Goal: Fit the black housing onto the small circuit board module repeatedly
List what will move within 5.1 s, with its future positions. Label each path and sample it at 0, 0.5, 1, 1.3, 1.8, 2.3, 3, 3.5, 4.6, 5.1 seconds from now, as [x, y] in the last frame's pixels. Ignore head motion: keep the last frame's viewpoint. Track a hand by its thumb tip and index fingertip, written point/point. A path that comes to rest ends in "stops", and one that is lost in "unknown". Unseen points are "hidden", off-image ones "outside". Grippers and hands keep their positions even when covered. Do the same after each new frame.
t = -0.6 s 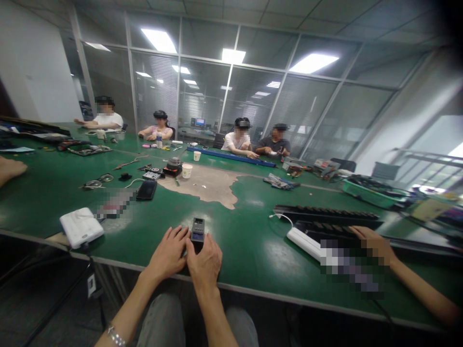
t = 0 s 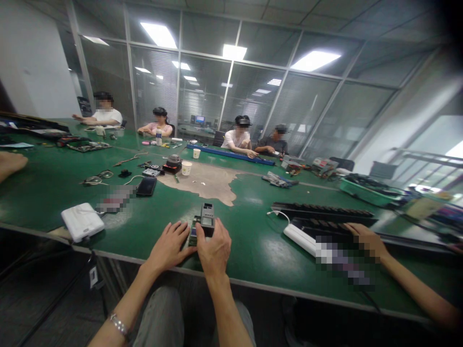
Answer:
black plastic housing: [208, 218] [219, 232] [221, 232] [219, 232] [203, 222] [198, 223] [197, 228] [197, 226] [221, 232] [222, 231]
left hand: [194, 249]/[194, 227] [196, 249]/[194, 227] [197, 247]/[194, 226] [195, 247]/[195, 227] [194, 247]/[194, 229] [190, 247]/[192, 229] [185, 245]/[192, 226] [187, 244]/[192, 227] unknown
right hand: [200, 225]/[215, 218] [215, 238]/[227, 232] [214, 239]/[229, 233] [214, 238]/[226, 236] [200, 227]/[209, 228] [193, 228]/[204, 226] [190, 236]/[207, 228] [192, 233]/[204, 227] [216, 238]/[229, 236] [216, 239]/[236, 233]

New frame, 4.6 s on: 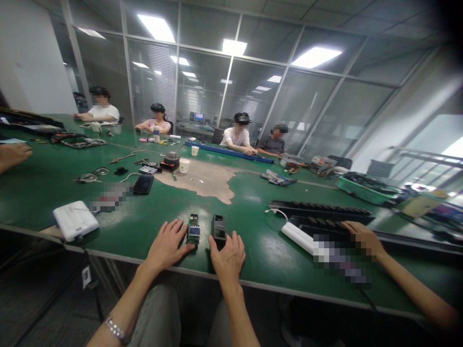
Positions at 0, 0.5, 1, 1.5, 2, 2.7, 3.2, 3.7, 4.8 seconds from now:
black plastic housing: [218, 230] [219, 230] [218, 229] [200, 221] [195, 225] [194, 226] [195, 222] [217, 219] [219, 232]
right hand: [212, 237]/[226, 235] [212, 238]/[233, 232] [214, 235]/[225, 234] [195, 228]/[206, 225] [189, 228]/[201, 227] [187, 235]/[201, 229] [189, 229]/[201, 223] [210, 226]/[223, 222] [210, 238]/[231, 231]

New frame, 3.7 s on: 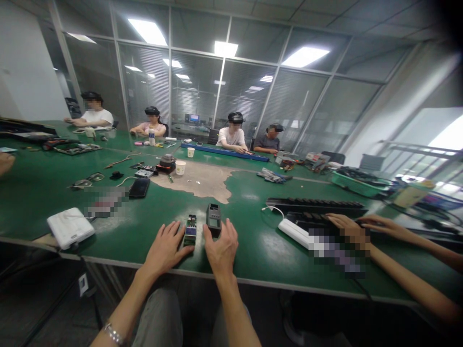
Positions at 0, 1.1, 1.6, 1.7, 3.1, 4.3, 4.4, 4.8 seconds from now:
black plastic housing: [213, 219] [216, 231] [204, 221] [201, 221] [190, 228] [200, 218] [207, 221] [211, 230]
left hand: [192, 247]/[187, 227] [193, 246]/[187, 227] [192, 247]/[187, 228] [191, 247]/[187, 228] [180, 245]/[184, 225] [189, 246]/[187, 227] stops
right hand: [206, 226]/[219, 221] [208, 238]/[228, 230] [200, 229]/[209, 226] [196, 228]/[205, 225] [182, 234]/[199, 227] [193, 227]/[206, 218] [200, 228]/[212, 221] [206, 235]/[217, 230]

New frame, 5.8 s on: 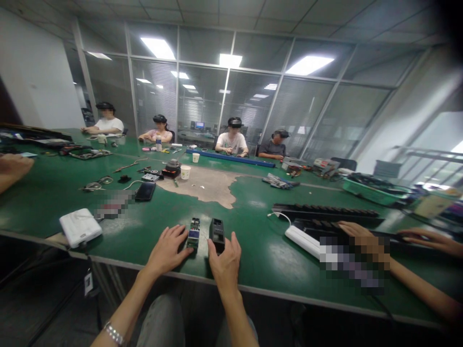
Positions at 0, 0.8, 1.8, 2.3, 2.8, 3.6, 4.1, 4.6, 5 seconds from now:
black plastic housing: [217, 234] [193, 223] [192, 230] [193, 226] [218, 232] [217, 235] [213, 224] [195, 223] [193, 229]
right hand: [212, 240]/[221, 237] [187, 229]/[200, 227] [185, 236]/[199, 230] [185, 231]/[199, 225] [212, 235]/[223, 231] [209, 242]/[229, 235] [207, 231]/[216, 227] [191, 227]/[202, 225] [186, 232]/[199, 230]

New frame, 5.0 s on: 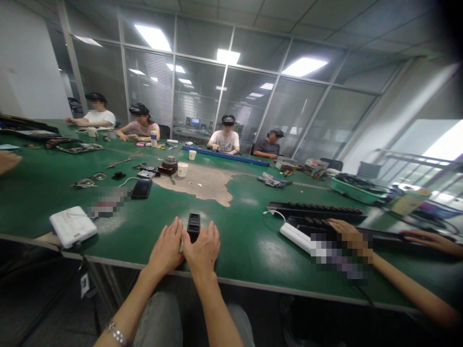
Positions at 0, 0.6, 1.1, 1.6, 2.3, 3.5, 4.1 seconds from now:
black plastic housing: [194, 227] [193, 229] [193, 225] [219, 228] [218, 235] [202, 222] [194, 225]
left hand: [183, 245]/[183, 224] [182, 245]/[184, 227] [183, 246]/[185, 227] [194, 245]/[187, 227] unknown
right hand: [187, 231]/[200, 229] [186, 237]/[200, 230] [188, 232]/[198, 227] [213, 236]/[224, 231] [210, 244]/[231, 235] [198, 229]/[207, 223] [188, 230]/[199, 225]

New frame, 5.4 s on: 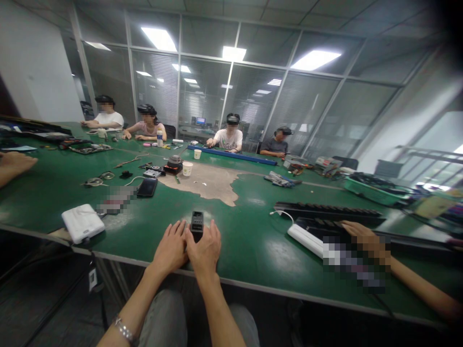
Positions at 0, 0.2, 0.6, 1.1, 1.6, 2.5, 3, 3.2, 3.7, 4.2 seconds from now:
black plastic housing: [197, 226] [206, 216] [225, 230] [224, 234] [224, 234] [199, 222] [197, 224] [196, 226] [196, 228] [199, 220]
left hand: [189, 246]/[191, 226] [196, 246]/[192, 226] [200, 246]/[192, 226] [200, 246]/[192, 226] [201, 246]/[193, 226] [192, 246]/[191, 227] [190, 247]/[191, 229] [189, 246]/[191, 228] [186, 245]/[188, 224] [193, 246]/[191, 226]
right hand: [191, 230]/[202, 225] [200, 223]/[212, 217] [220, 234]/[230, 231] [217, 239]/[233, 233] [217, 240]/[234, 234] [193, 227]/[204, 223] [191, 230]/[202, 226] [190, 231]/[202, 229] [190, 234]/[207, 226] [193, 225]/[204, 222]

